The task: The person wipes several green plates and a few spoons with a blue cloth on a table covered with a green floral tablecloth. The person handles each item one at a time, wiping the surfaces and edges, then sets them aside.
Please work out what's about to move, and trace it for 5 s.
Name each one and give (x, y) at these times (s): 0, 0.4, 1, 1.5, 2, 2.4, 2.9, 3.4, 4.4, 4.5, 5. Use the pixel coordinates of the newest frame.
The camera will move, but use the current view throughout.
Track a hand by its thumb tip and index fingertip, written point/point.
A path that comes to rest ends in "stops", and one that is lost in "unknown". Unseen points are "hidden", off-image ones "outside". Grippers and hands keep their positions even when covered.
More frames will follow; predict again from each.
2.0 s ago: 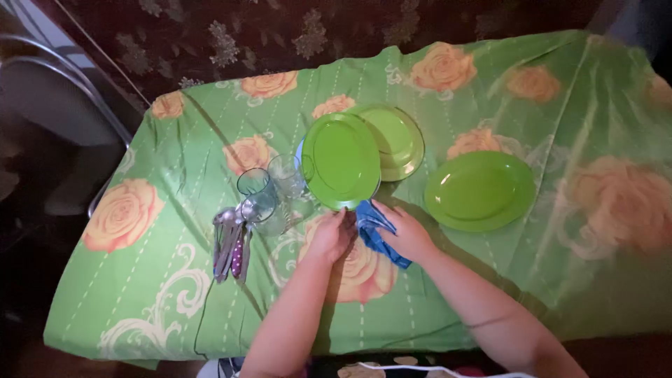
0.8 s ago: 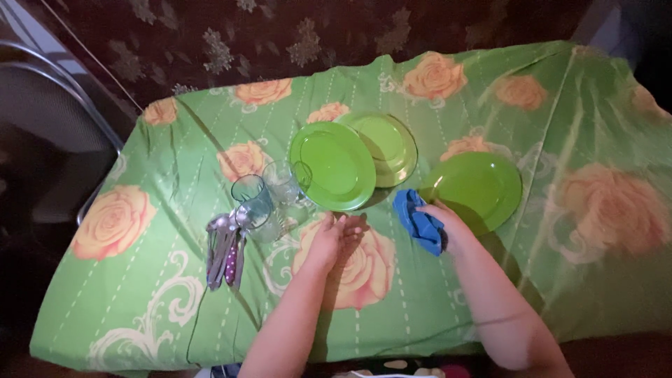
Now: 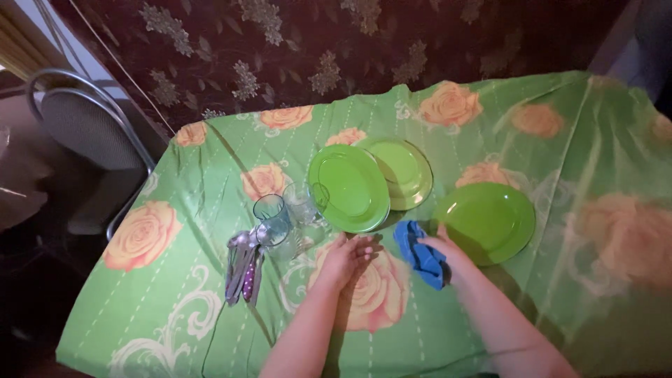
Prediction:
blue cloth: (420, 254) (434, 241) (438, 251) (448, 239) (392, 281) (358, 304) (410, 316) (404, 264) (374, 243) (362, 256) (407, 214)
green oval plate: (485, 223) (489, 222) (493, 225) (501, 207) (408, 201) (331, 228) (342, 235) (365, 282) (379, 233) (381, 234) (381, 246)
green oval plate: (349, 188) (350, 197) (352, 206) (346, 202) (331, 183) stops
left hand: (357, 238)/(348, 231) (368, 246)/(366, 241) (366, 257)/(348, 236) (364, 252)/(342, 233) (360, 239)/(360, 248) (363, 240)/(365, 247) (339, 256)/(341, 263) (352, 236)/(351, 247) (354, 248)/(359, 245) (348, 244)/(361, 249) (346, 240)/(358, 245)
right hand: (417, 241)/(438, 227) (440, 229)/(443, 229) (448, 238)/(455, 237) (458, 228)/(484, 211) (402, 294)/(402, 272) (370, 306)/(350, 279) (390, 304)/(357, 285) (405, 251)/(402, 222) (372, 270)/(372, 234) (369, 280)/(359, 247) (402, 234)/(413, 199)

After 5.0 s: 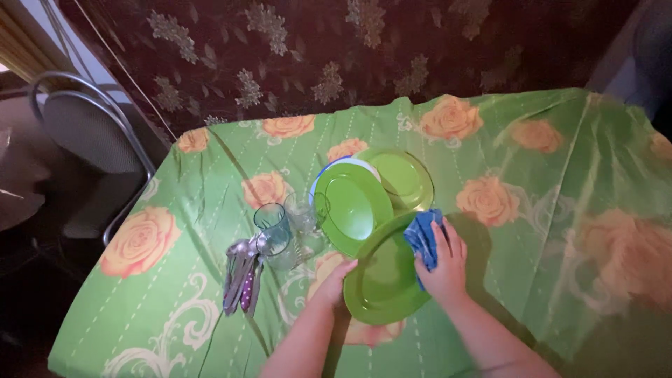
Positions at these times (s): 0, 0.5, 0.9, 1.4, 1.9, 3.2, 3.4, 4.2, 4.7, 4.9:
blue cloth: (424, 237) (394, 251) (373, 273) (414, 235) (387, 247) (401, 241) (407, 238) (403, 239) (376, 262) (364, 276)
left hand: (358, 261)/(370, 265) (356, 260)/(372, 266) (360, 255)/(379, 261) (363, 255)/(368, 254) (373, 243)/(378, 252) (359, 243)/(375, 250) (358, 243)/(375, 250) (358, 242)/(375, 252) (360, 243)/(375, 250) (357, 245)/(370, 250)
right hand: (418, 257)/(432, 223) (395, 274)/(397, 242) (385, 296)/(375, 257) (413, 256)/(419, 223) (396, 270)/(389, 239) (406, 261)/(404, 230) (411, 257)/(413, 225) (408, 260)/(408, 228) (386, 284)/(380, 250) (378, 296)/(365, 266)

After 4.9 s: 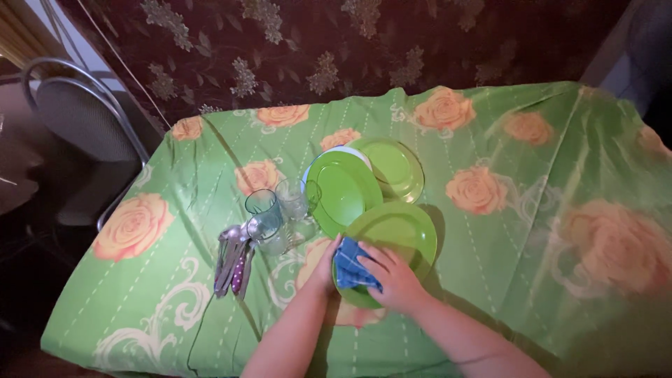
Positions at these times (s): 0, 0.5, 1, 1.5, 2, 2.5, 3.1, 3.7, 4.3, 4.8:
blue cloth: (354, 265) (380, 240) (408, 223) (387, 249) (390, 254) (401, 250) (406, 251) (401, 248) (402, 252) (387, 252)
right hand: (368, 285)/(355, 254) (385, 260)/(385, 230) (408, 242)/(417, 212) (392, 254)/(392, 232) (403, 252)/(401, 222) (408, 252)/(424, 221) (420, 245)/(432, 217) (420, 238)/(418, 214) (411, 242)/(424, 224) (398, 253)/(395, 242)

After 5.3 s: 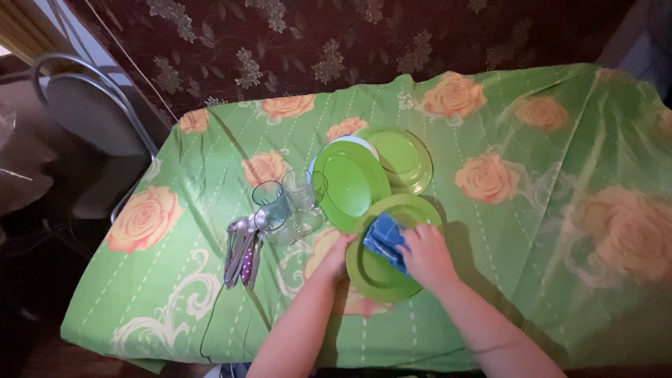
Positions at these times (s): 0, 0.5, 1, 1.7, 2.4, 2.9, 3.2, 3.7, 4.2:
blue cloth: (386, 242) (376, 243) (377, 243) (379, 247) (401, 223) (381, 238) (395, 231) (405, 231) (404, 232)
right hand: (399, 246)/(405, 236) (381, 259)/(383, 252) (379, 264)/(383, 245) (379, 267)/(382, 242) (390, 244)/(410, 214) (374, 269)/(386, 229) (387, 246)/(407, 215) (407, 231)/(422, 210) (405, 236)/(421, 213)

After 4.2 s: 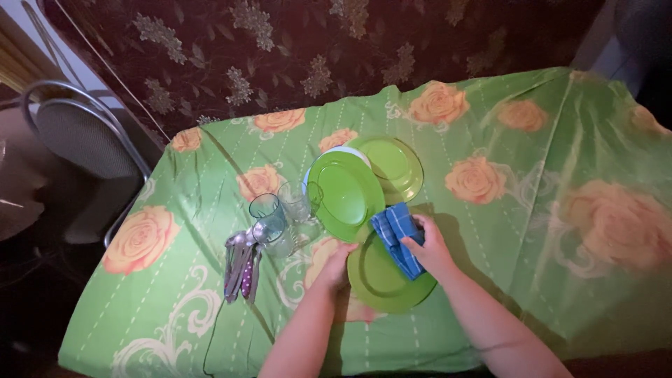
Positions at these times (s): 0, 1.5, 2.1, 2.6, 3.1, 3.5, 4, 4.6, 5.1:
blue cloth: (399, 239) (397, 224) (382, 236) (372, 254) (402, 227) (388, 231) (367, 258) (376, 255) (402, 231)
left hand: (361, 242)/(367, 249) (378, 260)/(373, 252) (369, 241)/(370, 244) (355, 240)/(363, 244) (355, 240)/(357, 247) (349, 238)/(349, 242) (353, 239)/(357, 240) (358, 240)/(374, 240) (353, 240)/(361, 238)
right hand: (400, 243)/(414, 219) (396, 242)/(399, 213) (387, 256)/(387, 226) (378, 273)/(371, 241) (401, 246)/(409, 213) (389, 249)/(396, 216) (372, 277)/(370, 243) (380, 274)/(386, 239) (400, 248)/(410, 217)

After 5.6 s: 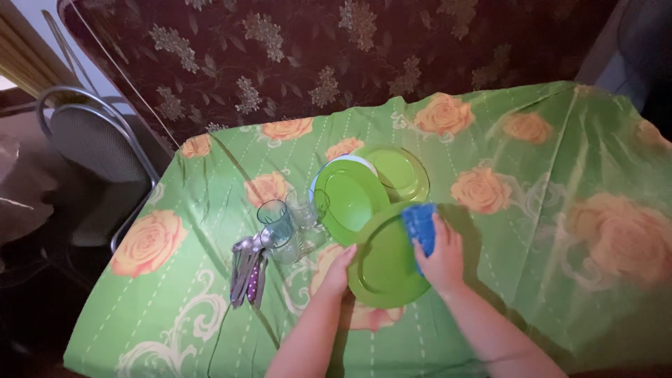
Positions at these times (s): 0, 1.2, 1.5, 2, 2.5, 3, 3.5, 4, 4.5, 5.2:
blue cloth: (420, 228) (386, 243) (432, 225) (414, 228) (370, 261) (424, 233) (373, 261) (440, 221) (392, 246) (365, 268)
green oval plate: (395, 255) (395, 260) (407, 267) (402, 265) (391, 249) (390, 252) (403, 253) (410, 264) (415, 267) (370, 235)
left hand: (359, 244)/(360, 243) (354, 247)/(361, 246) (375, 253)/(369, 251) (369, 251)/(371, 247) (352, 241)/(365, 244) (357, 252)/(349, 244) (362, 255)/(363, 248) (384, 263)/(386, 267) (389, 266)/(389, 271) (344, 249)/(347, 253)
right hand: (413, 242)/(431, 214) (386, 261)/(395, 229) (424, 238)/(445, 209) (406, 243)/(423, 215) (378, 279)/(374, 250) (417, 246)/(435, 217) (380, 277)/(380, 251) (427, 233)/(459, 211) (393, 264)/(405, 235) (372, 290)/(369, 255)

